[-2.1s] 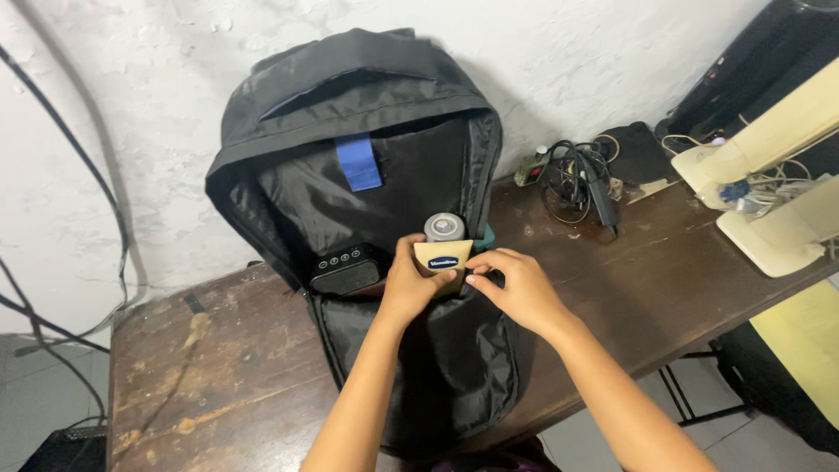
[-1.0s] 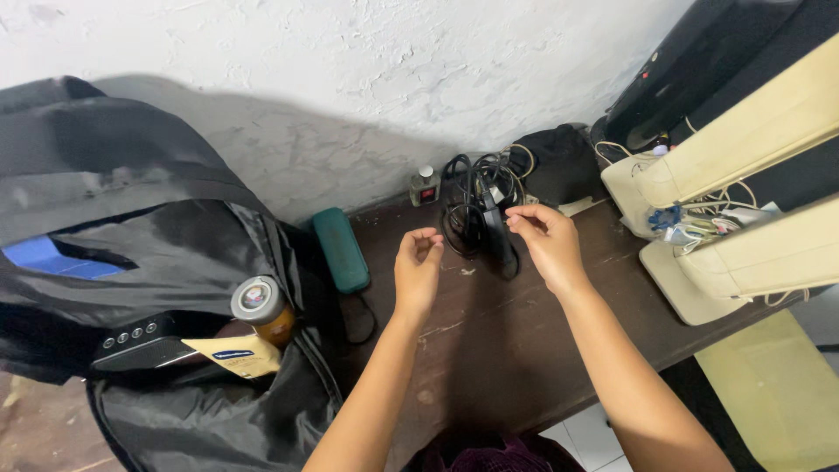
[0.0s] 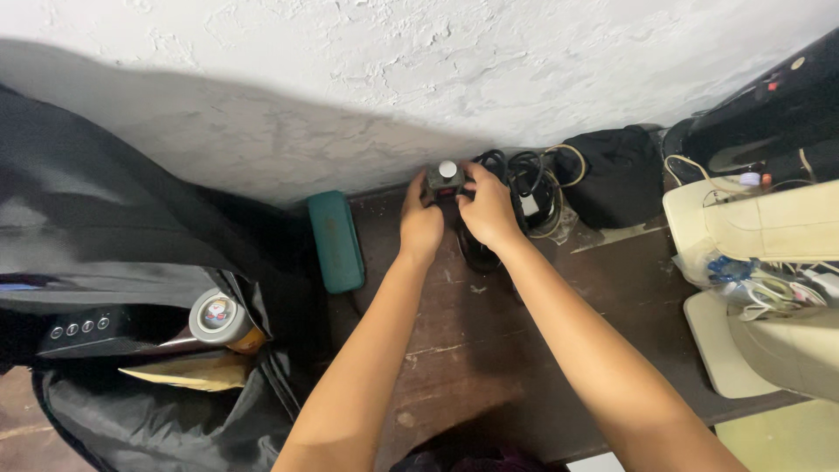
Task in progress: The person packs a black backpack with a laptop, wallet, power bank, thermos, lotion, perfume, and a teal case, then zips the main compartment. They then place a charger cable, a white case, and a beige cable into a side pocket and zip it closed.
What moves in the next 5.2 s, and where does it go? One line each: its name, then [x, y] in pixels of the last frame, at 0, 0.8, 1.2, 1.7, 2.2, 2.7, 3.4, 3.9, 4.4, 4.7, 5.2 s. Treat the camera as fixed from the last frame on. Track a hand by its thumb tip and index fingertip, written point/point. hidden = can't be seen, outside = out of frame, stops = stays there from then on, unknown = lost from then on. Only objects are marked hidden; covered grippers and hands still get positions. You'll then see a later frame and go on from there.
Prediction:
glass perfume bottle with silver cap: [446, 185] [445, 170] [331, 227] outside [49, 358] [87, 368] [84, 354] [77, 361] stops
left hand: [433, 211]/[423, 168] [428, 188]/[415, 154] [290, 245]/[260, 181] outside [14, 374]/outside [68, 417]/[62, 399] [70, 448]/[66, 409] [57, 448]/[50, 413] outside [67, 459]/[71, 435] [348, 339]/[319, 285]
right hand: [459, 198]/[463, 163] [450, 188]/[460, 148] [324, 233]/[323, 161] outside outside [44, 394]/[17, 367] [44, 398]/[14, 375] [25, 399]/outside outside [87, 381]/[80, 357] [343, 274]/[344, 255]

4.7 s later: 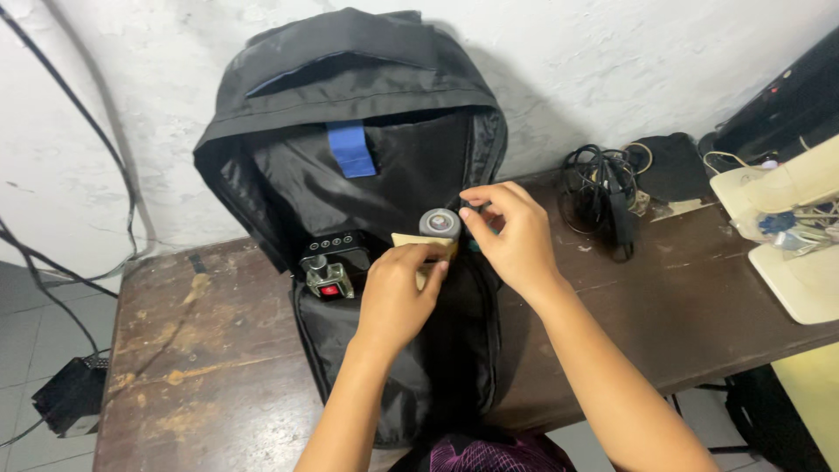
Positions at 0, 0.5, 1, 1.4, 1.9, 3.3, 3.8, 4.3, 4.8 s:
teal case: [490, 228] [490, 228] [480, 209] [475, 208] [549, 150] [361, 253] [365, 244] [383, 206] [389, 221]
left hand: [444, 263]/[442, 252] [545, 244]/[519, 211] [498, 224]/[463, 224] [493, 224]/[459, 221] [552, 190]/[525, 161] [350, 271]/[341, 242] [345, 259]/[343, 229] [356, 233]/[358, 203] [369, 237]/[366, 210]
right hand: [466, 211]/[466, 195] [539, 200]/[536, 190] [501, 215]/[494, 205] [492, 219]/[488, 209] [550, 184]/[556, 160] [352, 264]/[347, 205] [358, 253]/[350, 205] [380, 211]/[366, 165] [386, 221]/[371, 178]

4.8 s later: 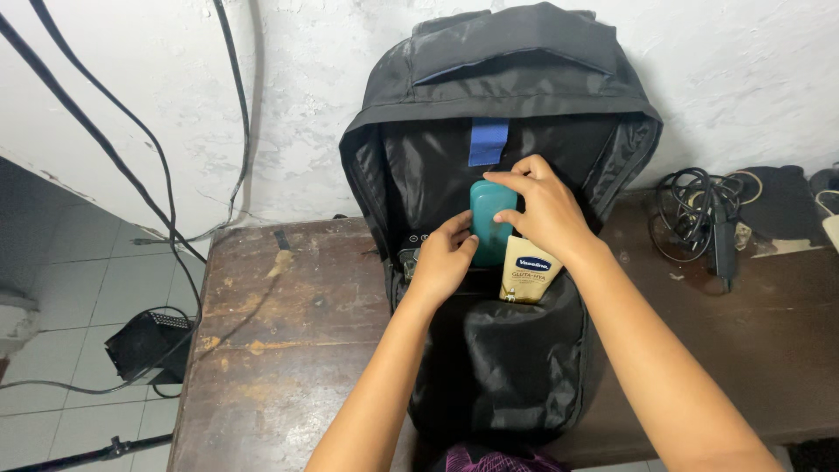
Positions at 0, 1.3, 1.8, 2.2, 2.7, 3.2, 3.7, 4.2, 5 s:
black backpack: [496, 210] [496, 210] [489, 224] [482, 227] [481, 235] [493, 225] [482, 194] [474, 190] [461, 184]
left hand: [474, 237]/[470, 209] [387, 288]/[384, 274] [394, 291]/[397, 291] [397, 290]/[399, 296] [406, 310]/[402, 324] [394, 295]/[404, 287] [374, 222]/[369, 212] [582, 339]/[589, 333] [548, 289]/[559, 289]
right hand: [496, 222]/[488, 177] [591, 271]/[587, 267] [581, 262]/[567, 256] [571, 259]/[561, 259] [571, 338]/[562, 332] [613, 278]/[595, 279] [633, 212]/[605, 220] [605, 266]/[600, 255] [570, 265]/[562, 265]

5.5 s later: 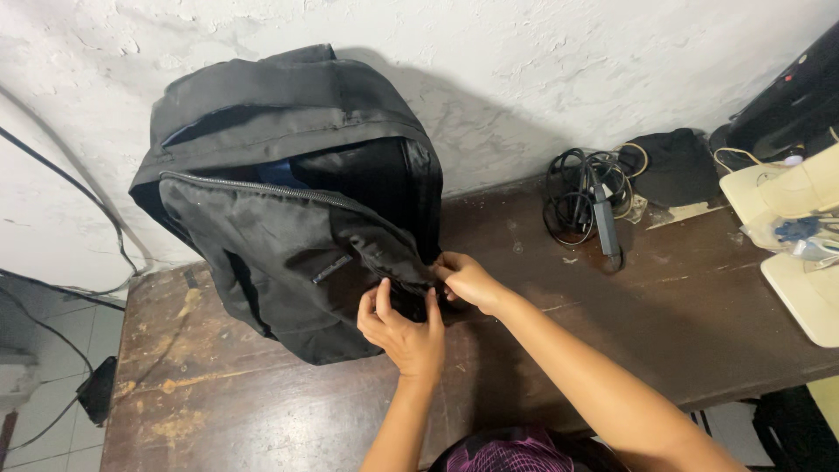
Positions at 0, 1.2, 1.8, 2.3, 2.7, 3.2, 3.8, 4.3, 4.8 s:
black backpack: [302, 212] [292, 215] [290, 221] [285, 219] [281, 222] [286, 222] [283, 237] [303, 225] [315, 217]
left hand: [432, 291]/[381, 279] [391, 164]/[384, 152] [388, 158]/[377, 157] [299, 117]/[291, 129] [268, 116]/[263, 126] [134, 130]/[137, 148] [134, 154]/[144, 172] [162, 220]/[173, 222] [169, 223]/[178, 228]
right hand: [434, 268]/[433, 275] [401, 155]/[402, 170] [400, 196]/[407, 170] [392, 169]/[398, 166] [302, 139]/[301, 117] [286, 125]/[289, 115] [148, 159]/[143, 150] [142, 156]/[152, 150] [113, 224]/[101, 206]

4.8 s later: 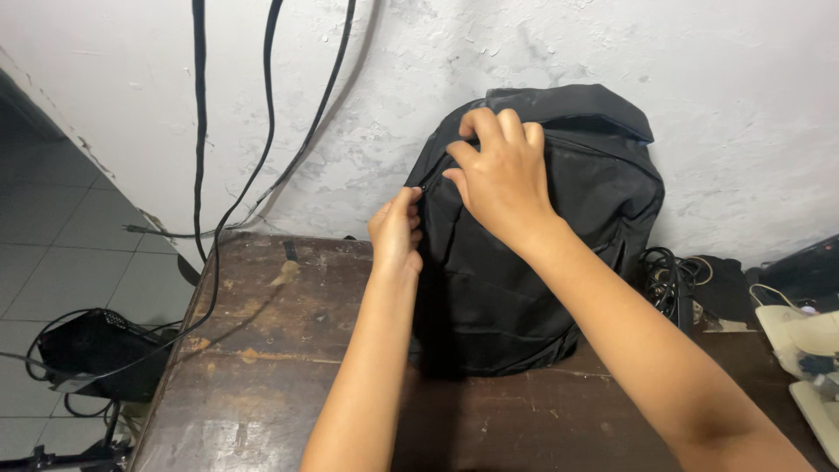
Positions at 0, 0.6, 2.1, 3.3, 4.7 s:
black backpack: [527, 233] [531, 223] [569, 219] stops
black laptop charger with coiled cable: [666, 285] [666, 285] [666, 285] [666, 285] [695, 296]
left hand: [416, 191]/[418, 198] [400, 231]/[403, 237] [593, 313]/[590, 291] [657, 320]/[644, 311] [677, 308]/[665, 302]
right hand: [448, 177]/[452, 160] [434, 178]/[444, 172] [609, 279]/[603, 265] [696, 313]/[691, 304] [686, 311]/[713, 303]

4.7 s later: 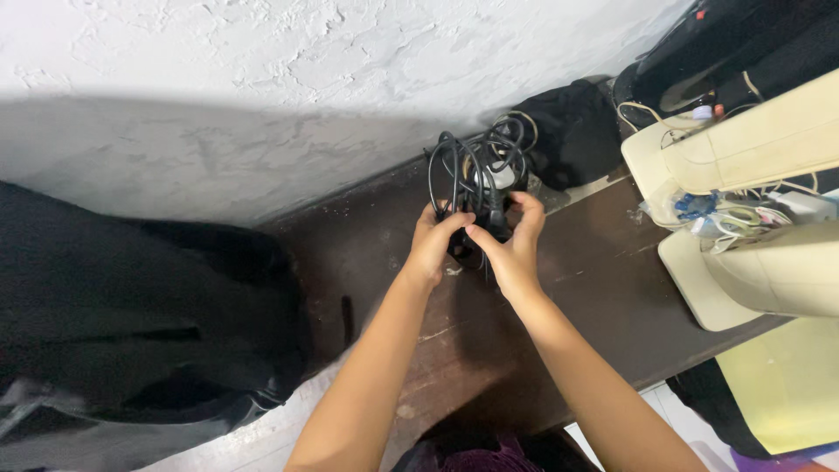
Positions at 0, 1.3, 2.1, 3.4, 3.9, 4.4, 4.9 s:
black laptop charger with coiled cable: [477, 197] [450, 244] [463, 269] [501, 298] [479, 286] [445, 297] [379, 318]
left hand: [468, 218]/[459, 208] [411, 276]/[400, 226] [328, 247]/[402, 233] [369, 250]/[387, 269] [395, 272]/[399, 244] [412, 314]/[414, 313] [198, 395]/[111, 443]
right hand: [470, 225]/[514, 190] [448, 301]/[442, 217] [495, 292]/[428, 239] [555, 317]/[471, 294] [505, 276]/[462, 262] [467, 297]/[413, 274] [402, 344]/[359, 307]

